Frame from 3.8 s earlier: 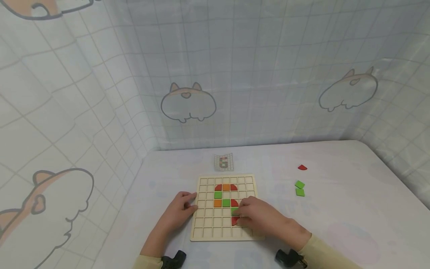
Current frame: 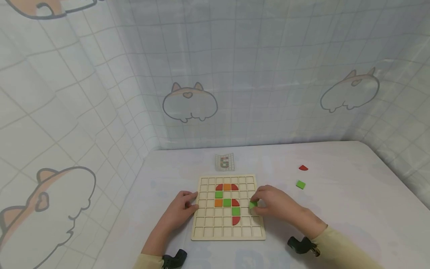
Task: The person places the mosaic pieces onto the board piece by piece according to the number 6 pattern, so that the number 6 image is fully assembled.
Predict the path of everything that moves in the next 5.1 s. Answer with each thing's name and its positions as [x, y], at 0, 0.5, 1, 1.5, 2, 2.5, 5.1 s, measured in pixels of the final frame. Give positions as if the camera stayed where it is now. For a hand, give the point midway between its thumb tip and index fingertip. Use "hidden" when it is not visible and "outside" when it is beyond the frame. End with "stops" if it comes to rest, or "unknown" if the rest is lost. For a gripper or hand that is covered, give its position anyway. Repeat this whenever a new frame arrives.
green square mosaic tile: [253, 205] [237, 212] [229, 219] stops
right hand: [245, 209] [229, 216] [219, 223] [217, 225] [220, 218] [231, 210] unknown

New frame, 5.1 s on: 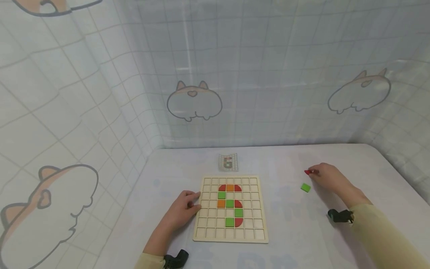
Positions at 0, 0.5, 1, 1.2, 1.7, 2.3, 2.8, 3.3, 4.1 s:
red quarter-circle mosaic tile: hidden [310, 174] [298, 176] [291, 178] [277, 183] [260, 193] [245, 201] [235, 209] [220, 220]

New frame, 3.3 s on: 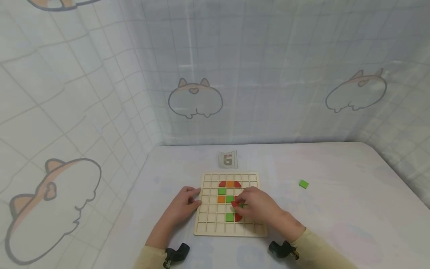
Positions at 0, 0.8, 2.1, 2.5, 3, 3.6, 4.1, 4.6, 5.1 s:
red quarter-circle mosaic tile: [235, 204] [220, 216] stops
green square mosaic tile: [304, 184] [304, 184] [304, 184] [304, 184] [304, 184] [304, 184] [304, 184] [303, 184] [289, 183]
right hand: [227, 209] [212, 221] [237, 206] [254, 196] [271, 188] [292, 182] [296, 186] [295, 187] [280, 185]

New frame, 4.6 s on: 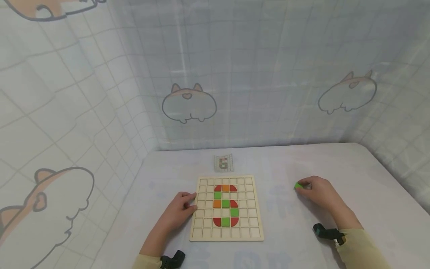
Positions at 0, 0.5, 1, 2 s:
green square mosaic tile: [298, 186] [283, 185] [257, 190] [224, 206]
right hand: [290, 189] [275, 188] [249, 194] [213, 210]

